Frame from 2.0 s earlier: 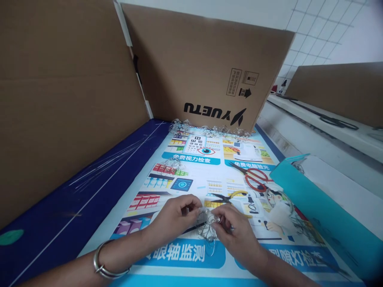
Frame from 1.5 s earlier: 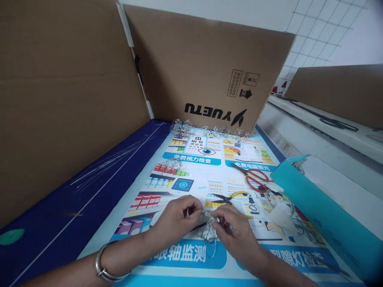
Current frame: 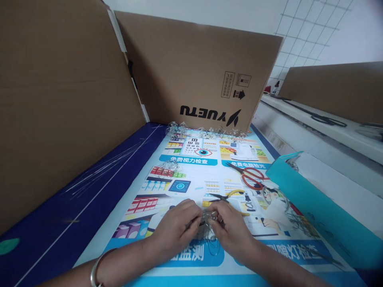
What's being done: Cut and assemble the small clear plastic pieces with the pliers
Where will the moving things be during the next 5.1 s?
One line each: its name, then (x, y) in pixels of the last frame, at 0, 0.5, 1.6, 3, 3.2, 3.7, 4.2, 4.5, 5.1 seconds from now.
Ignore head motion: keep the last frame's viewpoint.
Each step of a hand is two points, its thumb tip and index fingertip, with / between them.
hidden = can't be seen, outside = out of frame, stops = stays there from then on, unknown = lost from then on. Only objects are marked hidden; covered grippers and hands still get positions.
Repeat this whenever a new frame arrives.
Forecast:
clear bead and silver wire ornament: (206, 228) (206, 228) (203, 229) (199, 224) (198, 223) (199, 226) (200, 227) (199, 228) (200, 230)
yellow-handled pliers: (227, 199) (227, 199) (227, 199) (228, 212) (228, 213) (223, 218) (222, 219) (222, 220) (224, 223)
left hand: (199, 218)/(199, 225) (198, 217)/(200, 224) (200, 213)/(201, 218) (193, 208)/(197, 211) (193, 209)/(198, 212) (195, 210)/(198, 213) (195, 211)/(199, 215) (195, 213)/(198, 217) (194, 221)/(201, 222)
right hand: (214, 221)/(208, 212) (215, 221)/(212, 218) (213, 221)/(211, 221) (228, 216)/(226, 210) (227, 218)/(223, 211) (223, 223)/(218, 215) (223, 224)/(217, 217) (223, 223)/(217, 219) (224, 226)/(222, 233)

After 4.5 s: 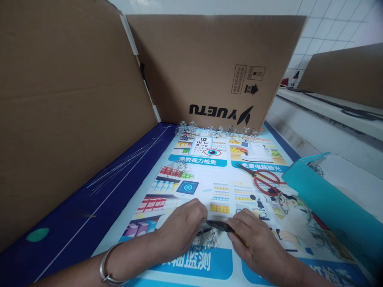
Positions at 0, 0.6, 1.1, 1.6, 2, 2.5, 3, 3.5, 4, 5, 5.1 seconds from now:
clear bead and silver wire ornament: (205, 236) (206, 240) (208, 239) (205, 231) (203, 233) (201, 233) (198, 239) (195, 246) (193, 246) (190, 251) (190, 251)
yellow-handled pliers: (231, 230) (233, 235) (233, 237) (236, 227) (232, 230) (235, 229) (232, 233) (228, 236) (229, 237) (225, 244) (225, 242)
left hand: (201, 220)/(205, 224) (200, 228)/(207, 231) (203, 231)/(209, 230) (198, 215)/(204, 215) (199, 218)/(205, 220) (203, 210)/(207, 216) (207, 213)/(208, 219) (209, 218)/(207, 224) (208, 219)/(205, 224) (207, 224)/(205, 228) (208, 224)/(205, 228)
right hand: (232, 233)/(225, 227) (233, 238)/(230, 244) (234, 238)/(231, 246) (236, 233)/(230, 223) (234, 236)/(226, 227) (234, 236)/(227, 226) (233, 242)/(225, 231) (227, 250)/(219, 230) (226, 249)/(218, 234) stops

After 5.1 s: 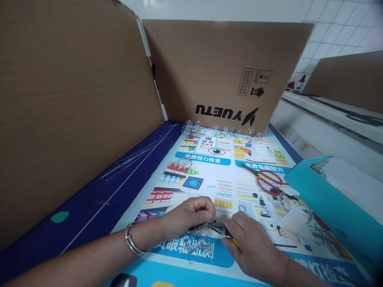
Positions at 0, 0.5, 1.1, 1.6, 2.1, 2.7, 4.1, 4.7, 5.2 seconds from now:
clear bead and silver wire ornament: (196, 238) (198, 235) (198, 237) (203, 222) (207, 223) (221, 224) (229, 221) (229, 227) (229, 226)
yellow-handled pliers: (228, 233) (229, 230) (225, 232) (234, 218) (239, 210) (243, 216) (239, 213) stops
left hand: (213, 215)/(210, 219) (214, 212)/(212, 217) (214, 215)/(211, 220) (213, 202)/(210, 208) (214, 204)/(212, 206) (227, 207)/(221, 207) (224, 219)/(223, 212) (225, 218)/(223, 214) (223, 217)/(219, 216)
right hand: (226, 240)/(221, 225) (225, 244)/(221, 229) (225, 238)/(220, 224) (232, 225)/(229, 213) (237, 215)/(235, 203) (238, 218)/(236, 211) (239, 217)/(232, 203) (237, 223)/(231, 207) (234, 227)/(232, 210)

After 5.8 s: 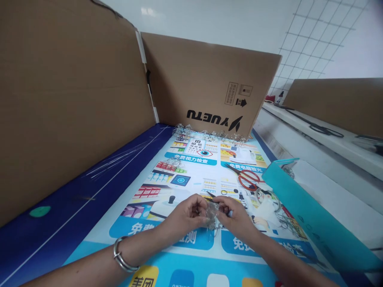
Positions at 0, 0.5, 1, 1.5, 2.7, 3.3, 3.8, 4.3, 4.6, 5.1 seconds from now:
clear bead and silver wire ornament: (211, 214) (212, 214) (212, 215) (212, 218) (215, 226) (213, 218) (208, 209) stops
left hand: (208, 219)/(206, 209) (210, 218)/(205, 209) (209, 218)/(206, 213) (210, 217)/(205, 213) (213, 233)/(218, 229) (204, 222)/(207, 224) (201, 206)/(203, 209) (200, 204)/(204, 202) (200, 203)/(206, 198) (200, 205)/(209, 194)
right hand: (218, 211)/(214, 201) (218, 216)/(213, 202) (218, 213)/(216, 202) (219, 215)/(216, 205) (217, 220)/(212, 206) (220, 210)/(217, 203) (218, 200)/(215, 197) (218, 204)/(215, 200) stops

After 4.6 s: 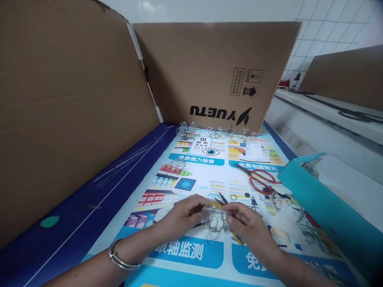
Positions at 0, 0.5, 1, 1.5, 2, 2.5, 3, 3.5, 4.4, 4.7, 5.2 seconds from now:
clear bead and silver wire ornament: (214, 219) (216, 219) (212, 222) (208, 224) (208, 224) (211, 215) (213, 212) (211, 210) (212, 224) (213, 229) (211, 225)
left hand: (205, 214)/(213, 207) (206, 216)/(215, 202) (205, 214)/(213, 207) (201, 207)/(201, 209) (199, 210)/(200, 216) (206, 224)/(209, 199) (207, 223)/(199, 204) (209, 220)/(203, 215) (213, 230)/(206, 223) (212, 230)/(207, 229) (202, 231)/(203, 224)
right hand: (226, 217)/(224, 210) (229, 215)/(226, 207) (226, 216)/(224, 212) (219, 235)/(222, 235) (218, 232)/(226, 239) (223, 222)/(227, 231) (227, 216)/(227, 226) (225, 218)/(226, 222) (221, 230)/(219, 232) (224, 229)/(221, 231) (221, 236)/(223, 239)

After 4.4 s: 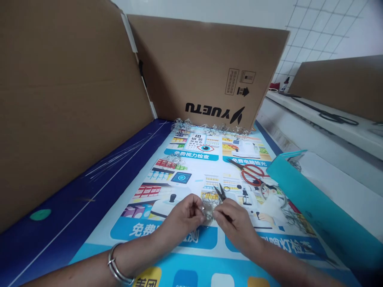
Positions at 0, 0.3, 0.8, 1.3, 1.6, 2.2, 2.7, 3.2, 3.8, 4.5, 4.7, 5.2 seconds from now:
left hand: (208, 215)/(202, 209) (208, 214)/(204, 214) (199, 217)/(199, 211) (199, 217)/(203, 216) (199, 214)/(202, 212) (200, 218)/(204, 216) (199, 213)/(203, 213) (199, 214)/(202, 216) (202, 217)/(206, 219) stops
right hand: (216, 214)/(214, 217) (218, 213)/(216, 216) (215, 220)/(217, 223) (216, 221)/(216, 220) (221, 218)/(222, 211) (218, 221)/(217, 223) (227, 210)/(221, 205) (224, 211)/(220, 206) (223, 211)/(221, 205) (227, 209)/(220, 202) (229, 209)/(221, 207) (228, 211)/(222, 206)

